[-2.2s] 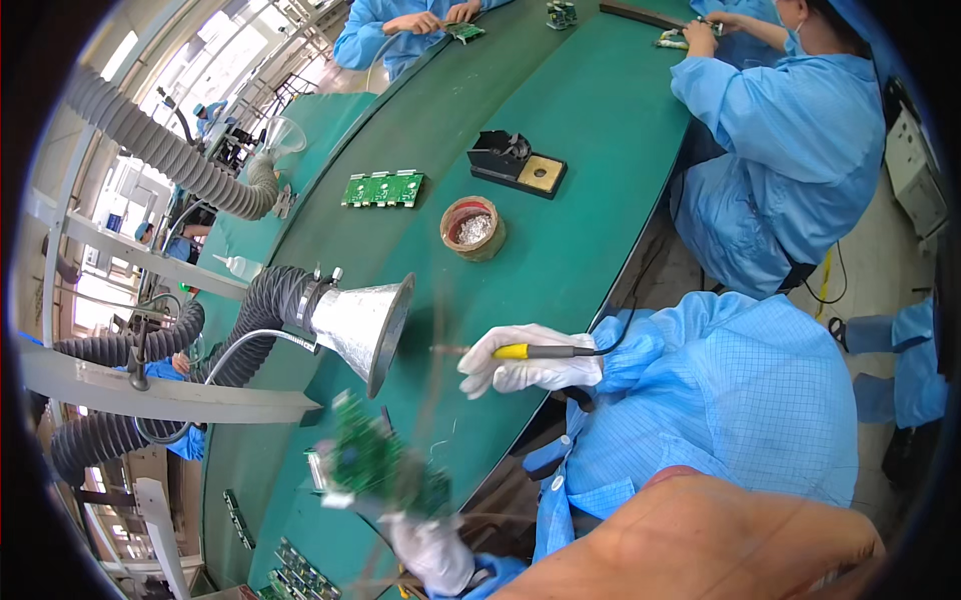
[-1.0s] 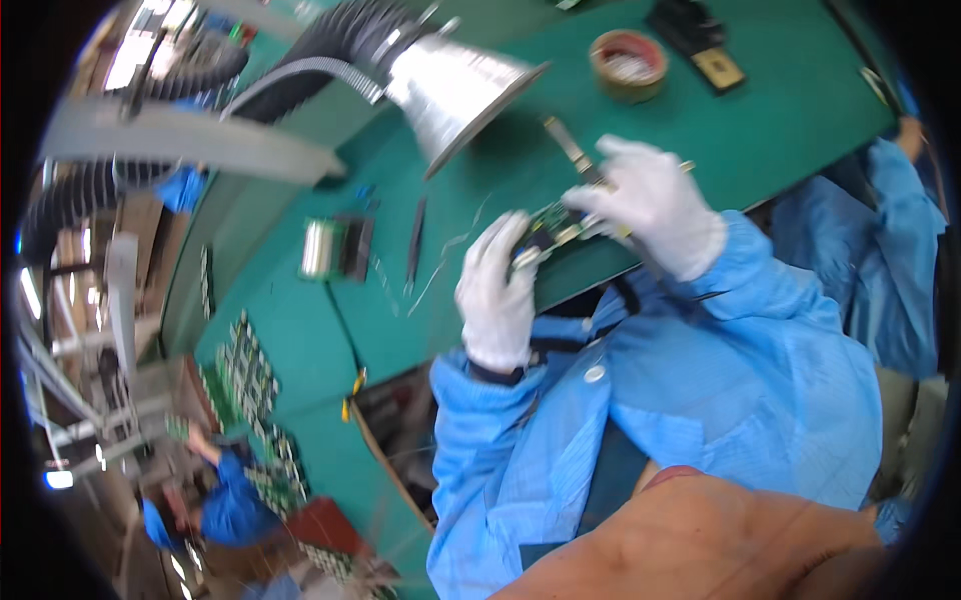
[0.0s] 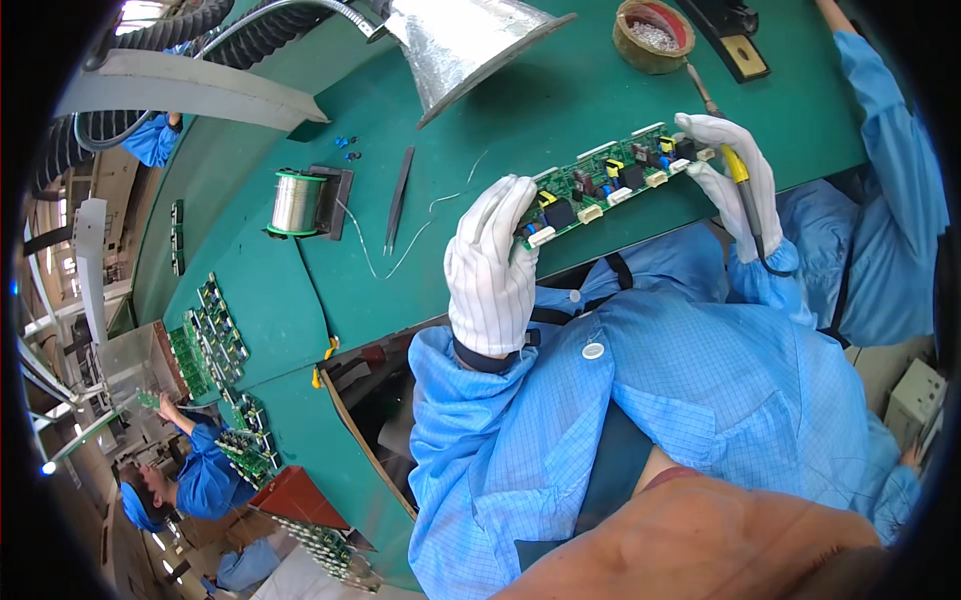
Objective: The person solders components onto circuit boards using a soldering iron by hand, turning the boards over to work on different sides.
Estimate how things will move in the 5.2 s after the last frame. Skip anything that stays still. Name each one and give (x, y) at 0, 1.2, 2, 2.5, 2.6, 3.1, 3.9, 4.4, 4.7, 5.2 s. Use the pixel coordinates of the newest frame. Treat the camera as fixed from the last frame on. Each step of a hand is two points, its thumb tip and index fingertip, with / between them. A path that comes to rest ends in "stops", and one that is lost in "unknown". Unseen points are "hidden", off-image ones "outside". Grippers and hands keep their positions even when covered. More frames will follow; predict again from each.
soldering iron with yellow grip: (734, 162) (722, 193) (722, 201) (721, 188) (732, 173) (709, 153) (710, 97) (712, 166) (684, 199) (735, 185)
long green circuit board: (608, 181) (577, 193) (575, 195) (574, 205) (585, 200) (588, 193) (587, 186) stops
left hand: (534, 227)/(526, 185) (496, 244)/(467, 193) (500, 238)/(456, 197) (499, 249)/(443, 213) (502, 241)/(463, 200) (521, 227)/(505, 207) (469, 211)/(501, 207) (473, 211)/(502, 205) stops
right hand: (688, 162)/(693, 125) (665, 192)/(688, 151) (661, 198)/(690, 163) (664, 193)/(689, 154) (678, 164)/(701, 126) (663, 146)/(671, 112) (673, 86)/(668, 42) (668, 134)/(642, 118) (631, 181)/(607, 165) (705, 148)/(684, 132)

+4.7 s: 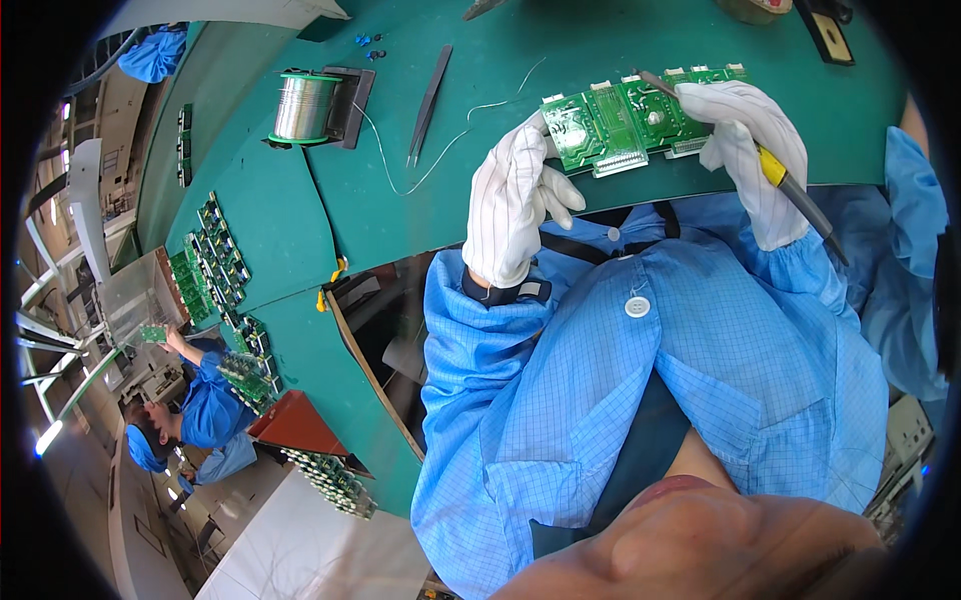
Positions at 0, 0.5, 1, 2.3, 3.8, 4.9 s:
soldering iron with yellow grip: (769, 165) (817, 167) (788, 149) (757, 138) (815, 152) (826, 163)
left hand: (523, 125)/(554, 122) (525, 123)/(551, 120) (525, 142)/(535, 128) (517, 136)/(517, 113) (513, 120)/(523, 106) (515, 133)/(505, 98)
right hand: (717, 127)/(686, 102) (795, 117)/(772, 92) (751, 122)/(753, 113) (722, 106)/(712, 93) (799, 122)/(765, 97) (817, 137)/(782, 104)

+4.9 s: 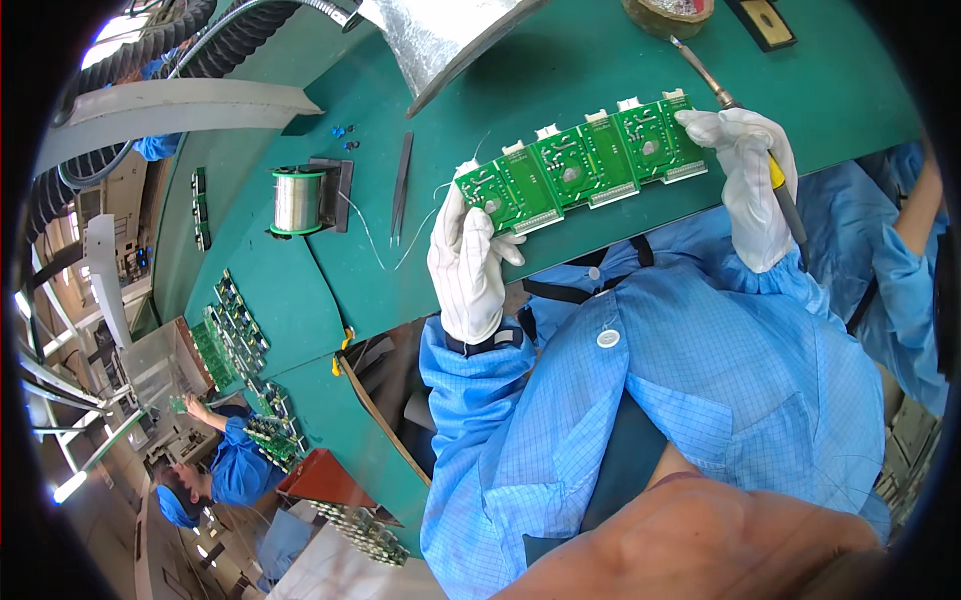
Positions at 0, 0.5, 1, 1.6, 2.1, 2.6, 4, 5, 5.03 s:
soldering iron with yellow grip: (770, 165) (760, 158) (763, 154) (778, 150) (773, 147) (772, 147) (751, 137) (772, 130) (770, 131)
long green circuit board: (581, 165) (570, 169) (575, 165) (599, 162) (603, 159) (606, 154) (572, 168) (291, 294) (269, 305)
left hand: (475, 208)/(467, 172) (476, 211)/(468, 175) (476, 209)/(468, 176) (466, 208)/(463, 183) (464, 200)/(470, 176) (463, 198)/(472, 178) (472, 210)/(466, 174) (273, 400)/(256, 373) (264, 404)/(246, 385)
right hand: (755, 143)/(717, 119) (742, 132)/(708, 106) (744, 129)/(707, 103) (773, 135)/(734, 100) (770, 130)/(729, 98) (751, 130)/(719, 100) (738, 119)/(697, 104) (743, 105)/(724, 92) (740, 107)/(721, 94)

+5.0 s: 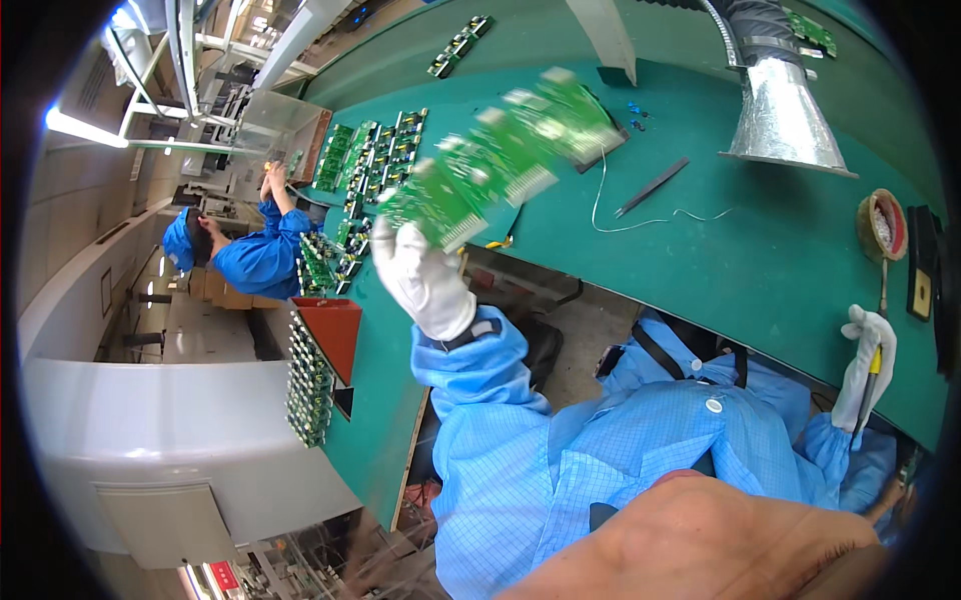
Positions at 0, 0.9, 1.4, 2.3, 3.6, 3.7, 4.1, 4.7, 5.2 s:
soldering iron with yellow grip: (875, 360) (851, 344) (854, 339) (840, 347) (807, 364) (809, 349) (804, 352) (801, 339) (842, 325)
long green circuit board: (503, 157) (463, 162) (436, 139) (420, 145) stops
long green circuit board: (459, 46) (459, 46) (459, 46) (459, 46) (475, 33) (489, 43) (502, 31) (437, 80) (824, 303)
left hand: (415, 217)/(407, 191) (477, 170)/(442, 168) (448, 154)/(420, 172) (491, 137)/(462, 134) (475, 64)/(458, 68) (483, 68)/(469, 70) (480, 57)/(473, 54) (418, 144)/(450, 134) (749, 339)/(754, 331)
right hand: (872, 329)/(865, 314) (843, 314)/(837, 304) (843, 310)/(839, 297) (832, 318)/(827, 296) (794, 345)/(795, 331) (793, 330)/(793, 316) (786, 327)/(789, 313) (782, 310)/(784, 293) (845, 329)/(828, 279)

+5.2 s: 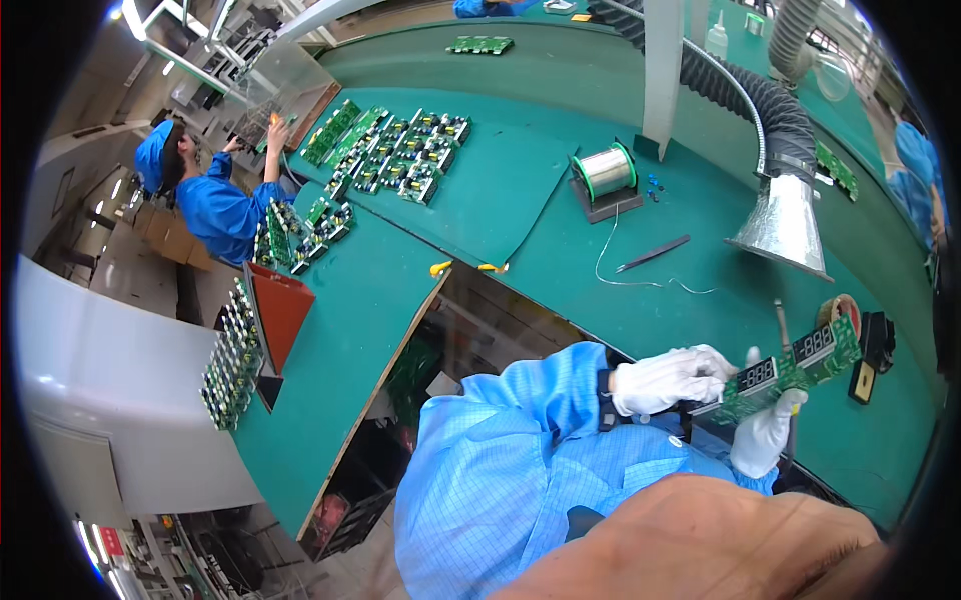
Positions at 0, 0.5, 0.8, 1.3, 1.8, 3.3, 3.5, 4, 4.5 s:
soldering iron with yellow grip: (793, 393) (820, 418) (812, 416) (777, 390) (778, 388) (775, 394) (766, 390) (821, 422) (848, 389)
long green circuit board: (778, 375) (798, 404) (788, 352) (743, 354) (743, 357) (735, 370) (726, 371) (750, 379) (748, 380)
left hand: (719, 395)/(717, 391) (748, 401)/(771, 339) (687, 334)/(681, 327) (671, 301)/(648, 245) (374, 140)/(385, 122) (713, 379)/(723, 313) (709, 363)/(728, 336) (717, 362)/(729, 328) (720, 361)/(726, 328)
right hand: (796, 396)/(785, 356) (809, 414)/(821, 378) (803, 387)/(813, 365) (744, 389)/(772, 352) (745, 385)/(773, 348) (752, 389)/(769, 357) (742, 389)/(763, 356) (797, 399)/(819, 383) (842, 364)/(841, 352)

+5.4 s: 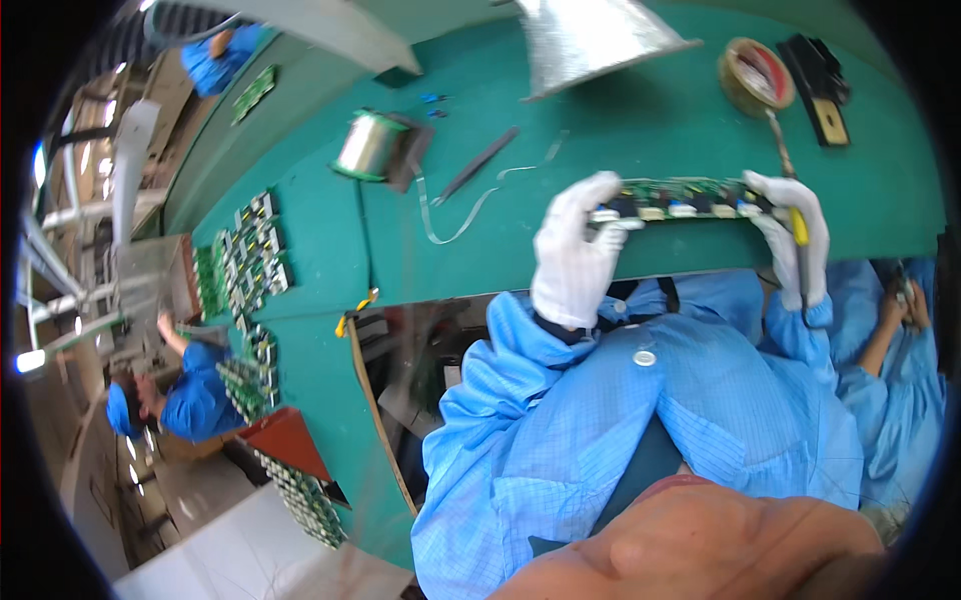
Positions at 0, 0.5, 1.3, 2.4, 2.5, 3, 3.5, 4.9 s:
soldering iron with yellow grip: (797, 222) (780, 215) (782, 233) (784, 226) (785, 225) (781, 225) (781, 231) (782, 249)
long green circuit board: (683, 201) (674, 206) (661, 199) (662, 199) (664, 197) (661, 198) (664, 206) (661, 225)
left hand: (628, 216)/(607, 181) (622, 245)/(603, 204) (616, 239)/(515, 171) (596, 236)/(552, 163) (605, 238)/(555, 164) (537, 244)/(486, 178) (579, 245)/(564, 188) (594, 286)/(567, 208)
right hand: (753, 215)/(766, 193) (735, 202)/(755, 176) (739, 213)/(765, 190) (750, 205)/(765, 186) (750, 202)/(764, 184) (742, 208)/(760, 185) (741, 215)/(760, 189) (756, 228)/(760, 210)

